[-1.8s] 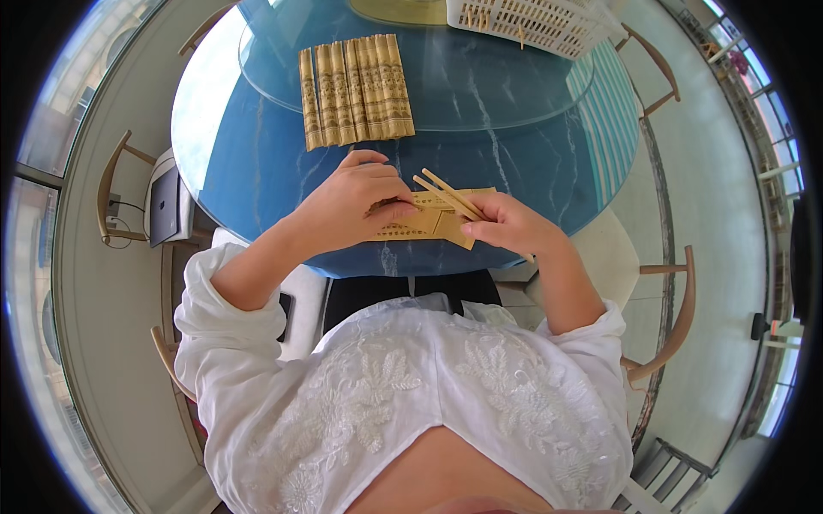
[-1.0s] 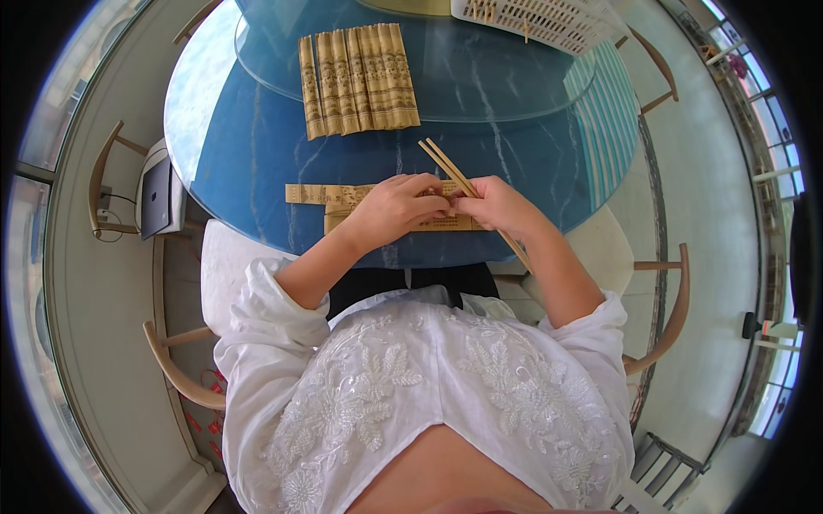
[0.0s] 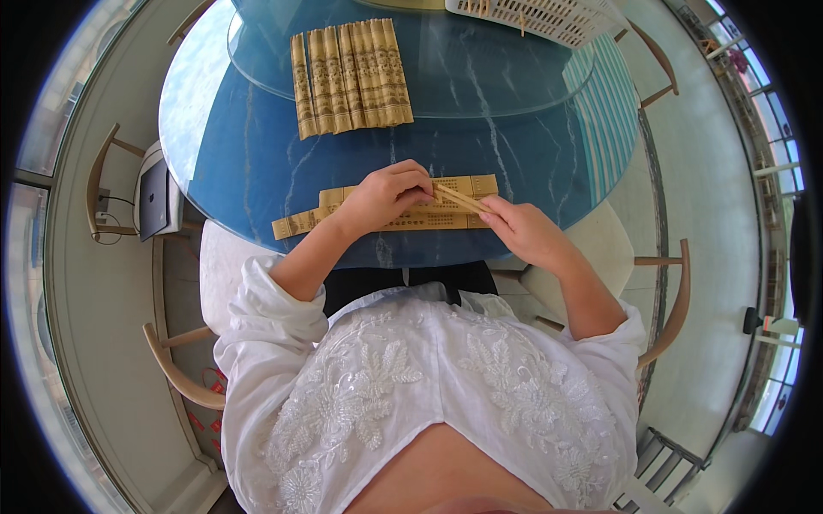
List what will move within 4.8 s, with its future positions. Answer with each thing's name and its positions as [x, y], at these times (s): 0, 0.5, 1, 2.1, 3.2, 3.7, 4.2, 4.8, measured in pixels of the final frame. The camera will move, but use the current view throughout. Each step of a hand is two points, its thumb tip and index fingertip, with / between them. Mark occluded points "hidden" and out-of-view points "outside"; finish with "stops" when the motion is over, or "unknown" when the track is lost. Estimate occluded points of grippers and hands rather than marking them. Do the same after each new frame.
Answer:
pair of bamboo chopsticks: [502, 216] [520, 219] [521, 209] [470, 196] [428, 178] [402, 190] [382, 198] hidden
printed brown paper sleeve: [354, 209] [354, 210] [356, 212] [349, 208] [361, 201] [367, 200] stops
left hand: [427, 198]/[427, 192] [429, 201]/[429, 196] [429, 209]/[431, 202] [395, 201]/[398, 198] [412, 178]/[414, 183] [419, 178]/[420, 180] [424, 181]/[425, 183] [417, 195]/[417, 190]
right hand: [484, 214]/[483, 212] [482, 209]/[492, 216] [477, 211]/[479, 211] [547, 183]/[540, 170] [499, 157]/[500, 144] [471, 181]/[468, 157] [449, 197]/[454, 162] [454, 177]/[451, 174]

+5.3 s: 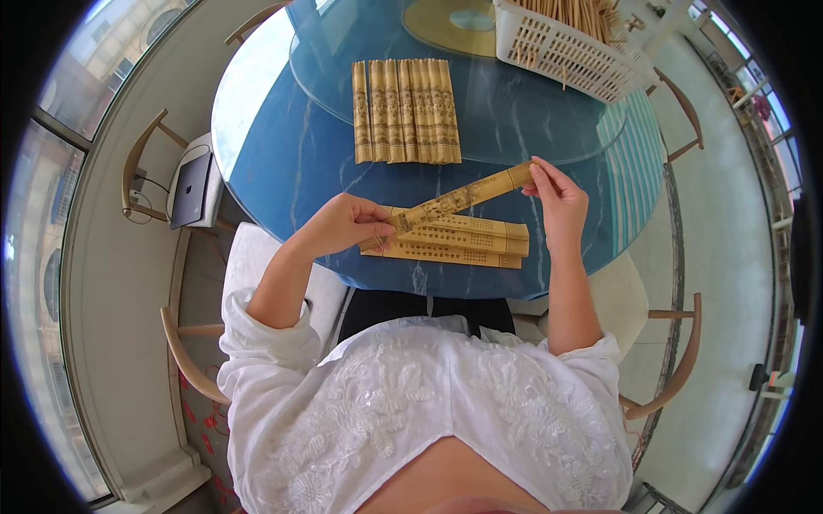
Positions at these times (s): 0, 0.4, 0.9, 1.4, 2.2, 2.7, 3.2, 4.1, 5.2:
printed brown paper sleeve: [450, 203] [397, 119] [340, 109] stops
pair of bamboo chopsticks: hidden hidden hidden hidden hidden hidden [533, 208] [495, 271] [546, 228]
left hand: [390, 230]/[393, 226] [361, 177]/[367, 176] [334, 132]/[337, 136] [307, 134]/[299, 133] [299, 152]/[299, 147] [300, 148]/[300, 145] [419, 221]/[438, 217] [413, 267]/[418, 265] [429, 227]/[437, 219]
right hand: [534, 166]/[533, 157] [546, 165]/[551, 146] [528, 183]/[524, 168] [541, 159]/[544, 142] outside outside [609, 187]/[583, 196] [518, 305]/[513, 292] [561, 254]/[564, 233]

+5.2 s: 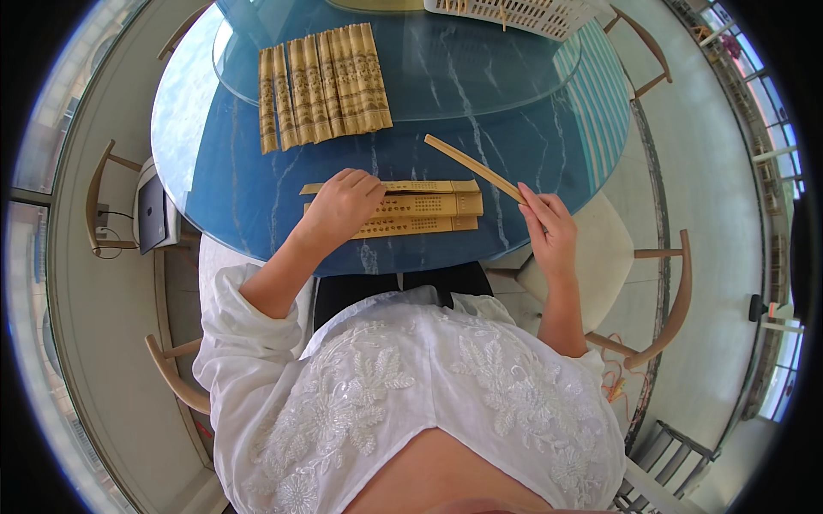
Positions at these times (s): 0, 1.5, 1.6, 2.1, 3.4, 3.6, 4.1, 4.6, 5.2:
pair of bamboo chopsticks: [499, 181] [451, 141] [476, 134] [492, 143] [445, 133] [445, 141] [434, 146] [480, 181] [506, 210]
printed brown paper sleeve: [391, 186] [393, 212] [397, 203] [381, 203] [344, 213] [352, 213] [347, 217] [333, 219] [333, 220]
left hand: [372, 201]/[378, 191] [341, 210]/[344, 205] [315, 211]/[321, 206] [281, 195]/[288, 189] [385, 204]/[403, 172] [399, 215]/[414, 193] [406, 219]/[411, 209] [395, 203]/[395, 196] [392, 216]/[396, 210]
right hand: [522, 207]/[521, 184] [463, 206]/[459, 185] [481, 199]/[479, 184] [490, 205]/[490, 197] [433, 200]/[429, 199] [435, 206]/[432, 206] [428, 213]/[430, 211] [498, 201]/[490, 188] [534, 220]/[523, 200]

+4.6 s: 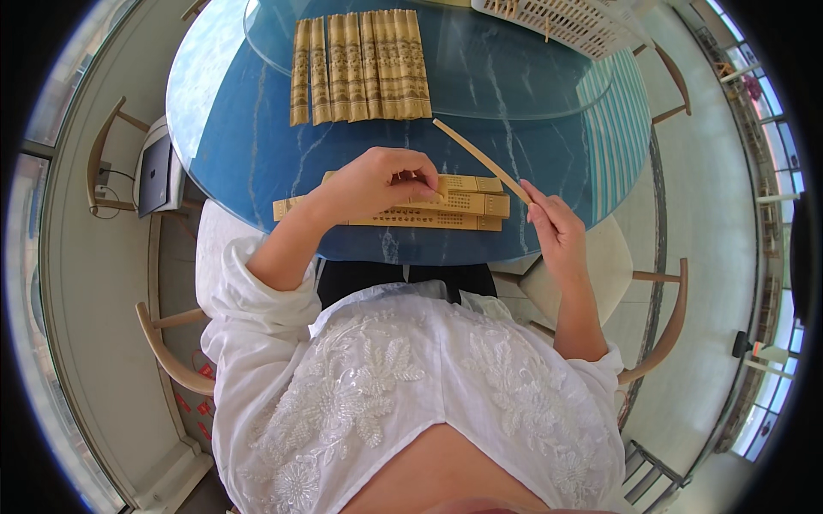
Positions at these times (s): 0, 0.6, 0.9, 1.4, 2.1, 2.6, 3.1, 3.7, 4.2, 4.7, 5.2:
pair of bamboo chopsticks: [512, 185] [535, 217] [532, 219] [528, 216] [528, 224] [526, 227] [490, 223] [481, 211] [471, 200] [428, 209] hidden
printed brown paper sleeve: [363, 202] [363, 203] [364, 202] [363, 213] [364, 221] [364, 212] [373, 214] [386, 209] [401, 211] [414, 212] [422, 215]
left hand: [428, 194]/[429, 188] [424, 207]/[428, 202] [426, 210]/[428, 204] [430, 215]/[446, 194] [431, 228]/[448, 210] [432, 228]/[433, 219] [452, 220]/[465, 193] [417, 214]/[420, 208] [419, 207]/[424, 208] [438, 205]/[442, 207] [450, 206]/[454, 206]
right hand: [527, 207]/[521, 194] [560, 231]/[554, 210] [558, 231]/[551, 209] [553, 226]/[546, 205] [554, 232]/[547, 215] [551, 233]/[544, 216] [503, 229]/[496, 208] [501, 217]/[504, 185] [553, 194]/[553, 178] [493, 209]/[504, 179] [504, 200]/[509, 181]

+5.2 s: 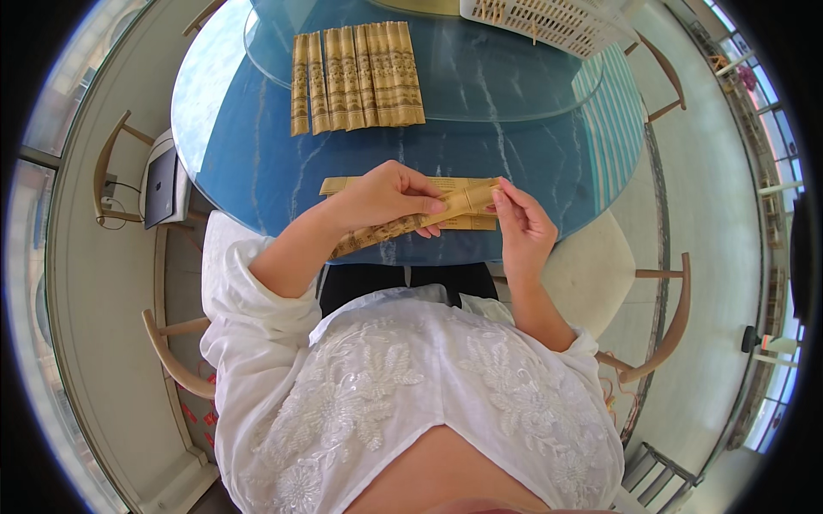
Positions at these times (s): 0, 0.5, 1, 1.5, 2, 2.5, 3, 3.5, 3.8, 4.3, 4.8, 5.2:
printed brown paper sleeve: [300, 84] [300, 84] [300, 84] [300, 84] [300, 84] [312, 79] [316, 80] [314, 75] [315, 70] [301, 60] stops
printed brown paper sleeve: [418, 216] [469, 174] [344, 68] [277, 89] [299, 85] [297, 85] [298, 82] [296, 75] [297, 71] [286, 60] stops
bunch of paper-sleeved chopsticks: [365, 76] [365, 76] [365, 76] [365, 76] [365, 76] [364, 73] [366, 71] [364, 69] [365, 67] [349, 59] stops
left hand: [444, 206]/[448, 207] [384, 222]/[391, 224] [305, 146]/[319, 146] [274, 121]/[280, 123] [297, 110]/[301, 115] [312, 117]/[318, 122] [293, 115]/[285, 119] [350, 143]/[371, 110] [356, 150]/[375, 118] [346, 155]/[343, 138] [338, 155]/[336, 140] [341, 177]/[341, 166]
right hand: [496, 199]/[500, 180] [561, 143]/[562, 131] [557, 143]/[559, 126] [508, 171]/[503, 159] [460, 149]/[462, 131] [387, 114]/[380, 125] [417, 118]/[418, 128] outside outside outside outside [518, 6]/[517, 6]

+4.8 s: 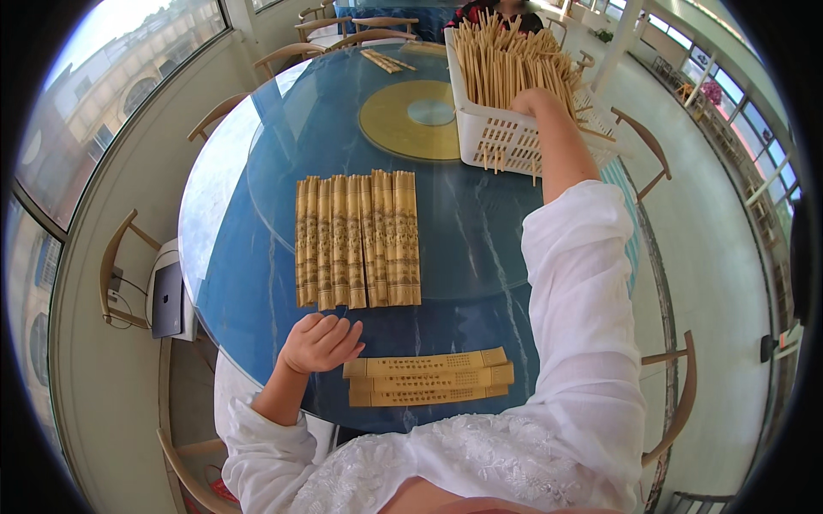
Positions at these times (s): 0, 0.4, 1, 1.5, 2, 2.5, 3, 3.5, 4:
pair of bamboo chopsticks: hidden hidden hidden hidden [488, 349] [501, 437] [519, 374] [531, 348] [537, 352]
printed brown paper sleeve: [426, 364] [426, 364] [426, 364] [426, 364] [426, 364] [426, 364] [426, 364] [437, 356] [452, 353]
left hand: [359, 339]/[357, 326] [364, 359]/[364, 350] [372, 366]/[371, 361] [372, 362]/[370, 358] [417, 353]/[409, 313] [459, 403]/[464, 394] [437, 380]/[434, 368] [426, 364]/[432, 357] [430, 365]/[430, 363]
right hand: [516, 124]/[515, 119] [517, 137]/[515, 134] [499, 136]/[502, 143] [513, 102]/[520, 102] [443, 356]/[466, 353] [457, 420]/[467, 431] [531, 388]/[529, 369] [540, 368]/[541, 346] [538, 367]/[539, 343]

